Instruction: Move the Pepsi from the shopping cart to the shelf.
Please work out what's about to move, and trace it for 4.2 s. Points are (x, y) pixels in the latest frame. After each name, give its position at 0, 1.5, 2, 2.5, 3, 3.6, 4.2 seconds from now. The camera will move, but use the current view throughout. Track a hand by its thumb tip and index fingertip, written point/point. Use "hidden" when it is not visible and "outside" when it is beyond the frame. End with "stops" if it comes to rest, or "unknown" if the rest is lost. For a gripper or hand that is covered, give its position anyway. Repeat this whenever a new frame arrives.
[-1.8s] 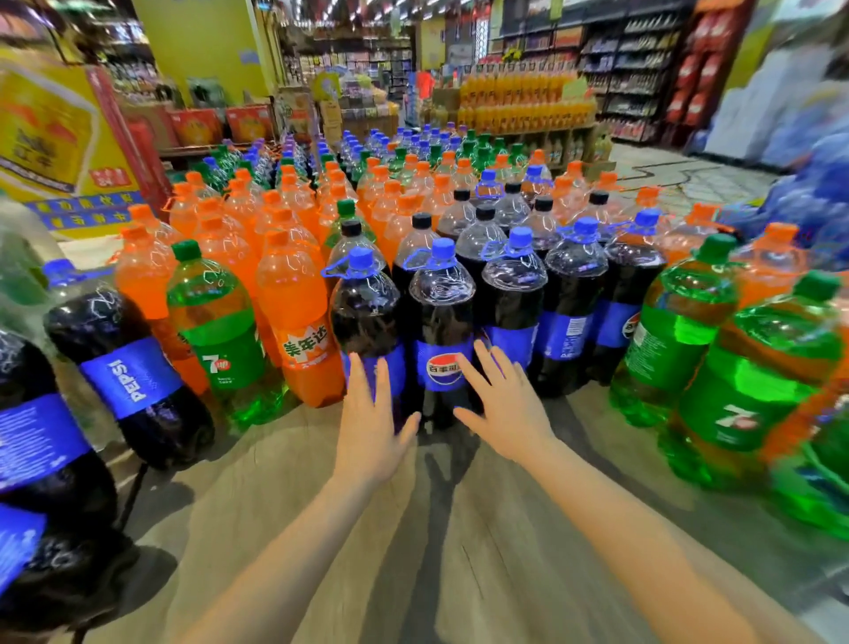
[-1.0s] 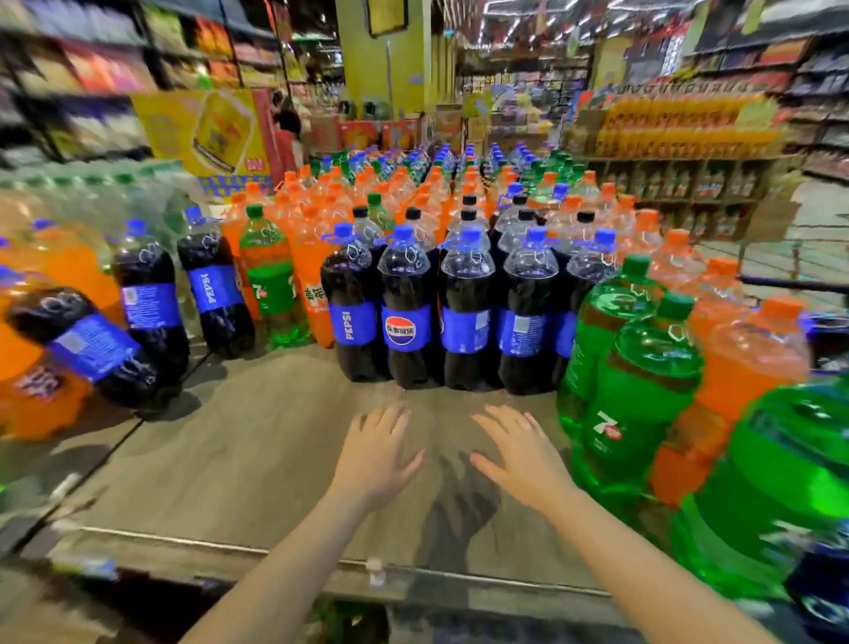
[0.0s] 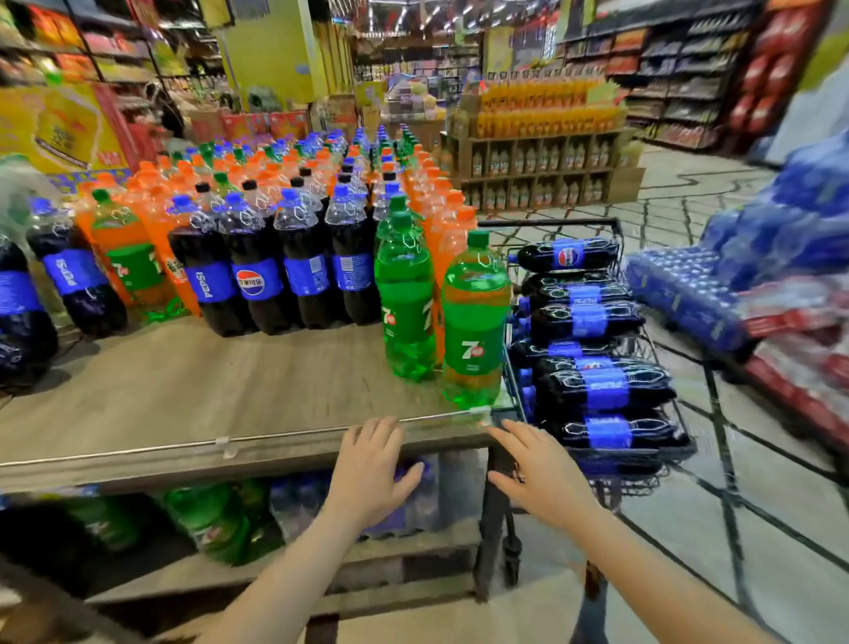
large Pepsi bottle with blue cap: (568, 255) (568, 255) (568, 255) (568, 255) (558, 259) (576, 257) (657, 277)
left hand: (417, 468)/(398, 443) (639, 315)/(615, 308) (649, 288)/(622, 286) (585, 271)/(561, 253) (545, 273)/(528, 248) (567, 270)/(548, 243) (648, 293)/(627, 256)
right hand: (488, 469)/(488, 426) (706, 317)/(702, 296) (701, 271)/(688, 253) (628, 243)/(616, 227) (584, 261)/(565, 241) (603, 263)/(578, 239) (692, 291)/(657, 256)

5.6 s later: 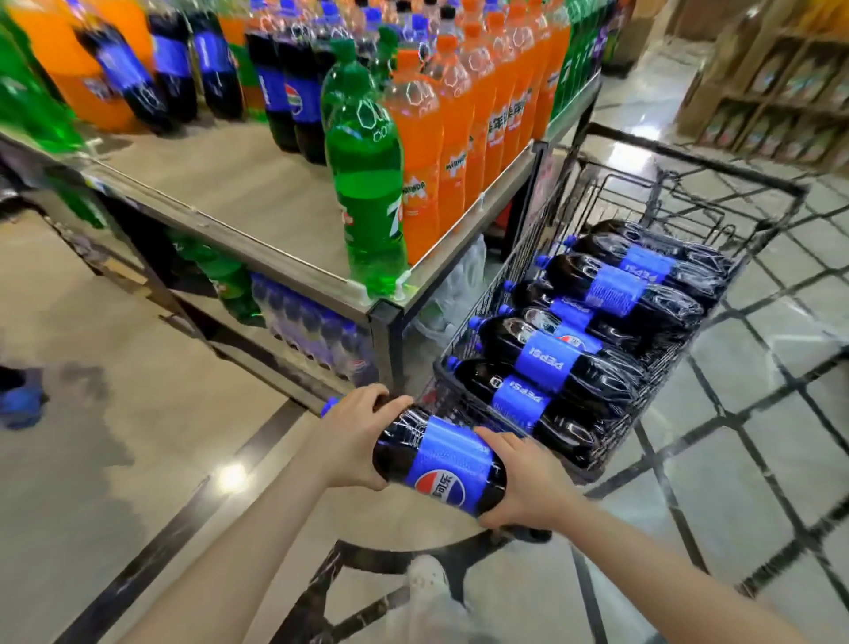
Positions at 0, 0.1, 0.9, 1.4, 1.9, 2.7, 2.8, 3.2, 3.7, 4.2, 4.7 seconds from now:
large Pepsi bottle with blue cap: (447, 462) (427, 452) (294, 346) (186, 242) (183, 158) (204, 113) (201, 105) (201, 70) (205, 69) (212, 71) (238, 72)
left hand: (386, 483)/(405, 403) (367, 471)/(387, 395) (245, 348)/(278, 303) (143, 239)/(179, 196) (144, 161)/(166, 113) (171, 111)/(197, 80) (172, 103)/(197, 68) (183, 61)/(204, 35) (197, 75)/(194, 26) (217, 99)/(197, 38) (241, 102)/(219, 46)
right hand: (478, 519)/(477, 427) (454, 505)/(455, 417) (296, 382)/(325, 329) (176, 280)/(222, 230) (184, 192)/(212, 141) (195, 136)/(229, 106) (193, 129)/(224, 98) (194, 92)/(224, 59) (193, 95)/(222, 60) (246, 65)/(248, 15) (252, 61)/(251, 8)

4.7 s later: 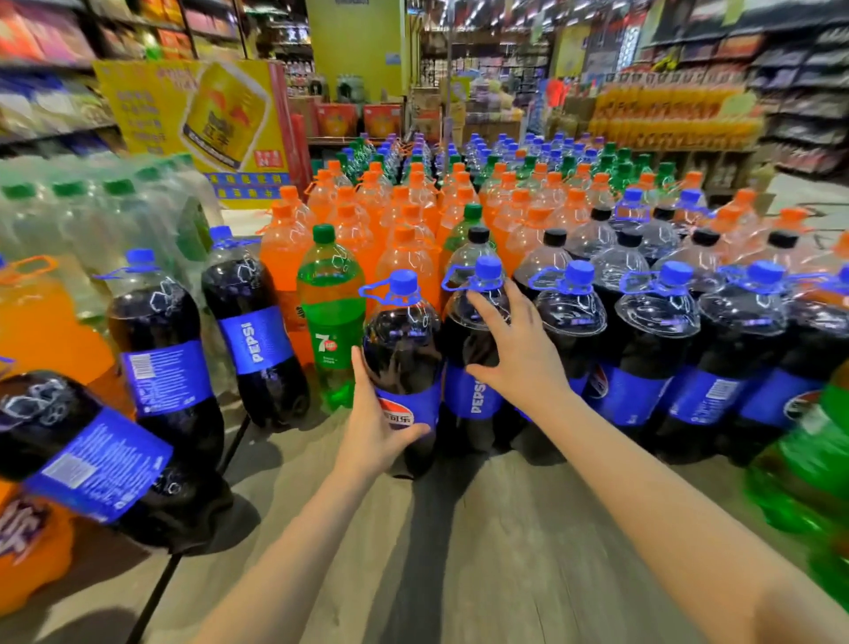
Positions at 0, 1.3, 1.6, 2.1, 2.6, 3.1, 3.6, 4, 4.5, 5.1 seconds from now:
large Pepsi bottle with blue cap: (405, 378) (425, 386) stops
left hand: (431, 430)/(355, 347) (471, 531)/(444, 492) outside/(551, 622) outside outside outside outside outside outside outside
right hand: (469, 363)/(473, 287) (537, 578)/(545, 519) outside outside outside outside outside outside outside outside

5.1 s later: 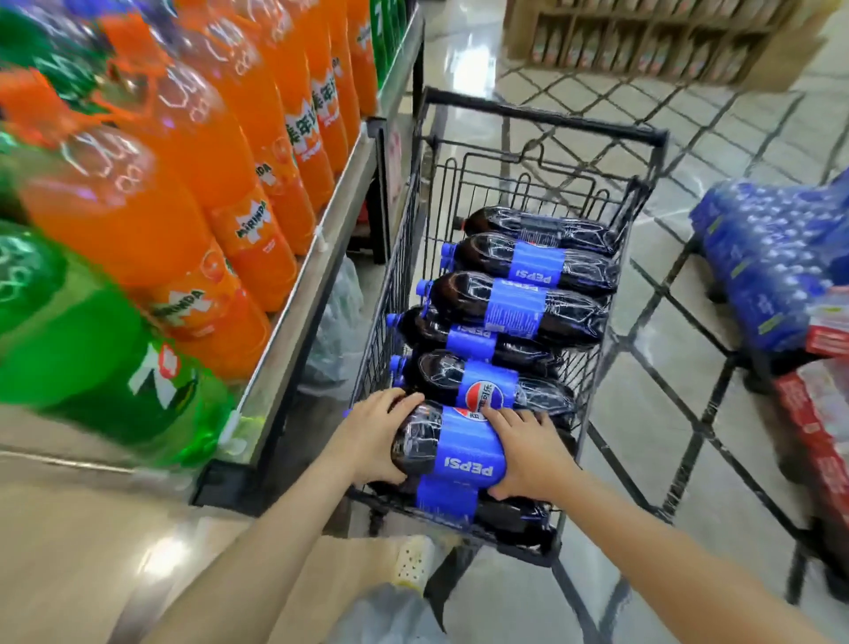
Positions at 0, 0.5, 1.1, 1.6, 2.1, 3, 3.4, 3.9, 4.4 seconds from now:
large Pepsi bottle with blue cap: (466, 447) (441, 625) outside outside outside outside outside outside outside
left hand: (406, 478)/(418, 394) outside/(369, 555) outside outside outside outside outside outside outside
right hand: (491, 491)/(484, 405) outside/(454, 553) outside outside outside outside outside outside outside

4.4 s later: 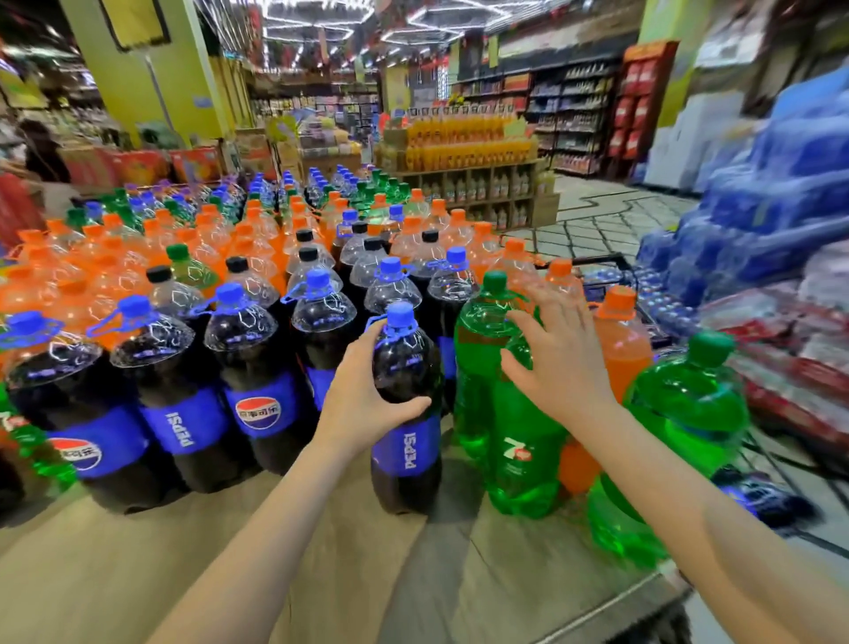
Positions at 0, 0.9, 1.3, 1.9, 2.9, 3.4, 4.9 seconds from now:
large Pepsi bottle with blue cap: (406, 418) (418, 388) (417, 386) (426, 392) stops
left hand: (429, 401)/(382, 320) (448, 429)/(373, 370) (442, 431)/(373, 379) (471, 533)/(433, 491) outside/(648, 638) outside/(789, 545) (627, 398)/(580, 365)
right hand: (509, 354)/(515, 317) (504, 355)/(514, 319) (510, 360)/(513, 320) (532, 538)/(512, 480) outside/(758, 613) outside (672, 376)/(641, 349)

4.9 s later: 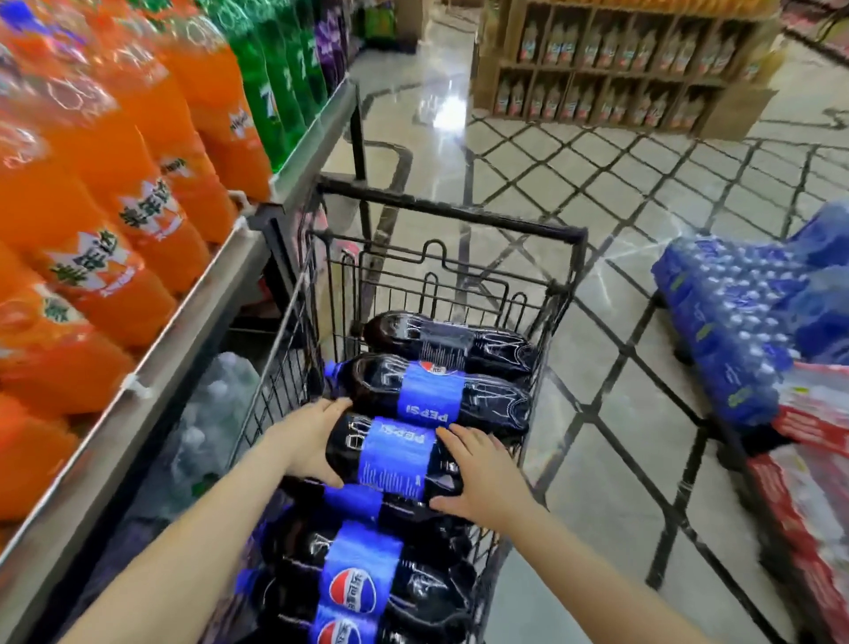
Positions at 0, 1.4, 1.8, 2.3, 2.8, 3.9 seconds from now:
large Pepsi bottle with blue cap: (395, 458) outside outside outside outside outside
left hand: (343, 485)/(347, 394) outside/(275, 584) outside outside outside outside
right hand: (431, 498)/(438, 423) outside/(390, 636) outside outside outside outside

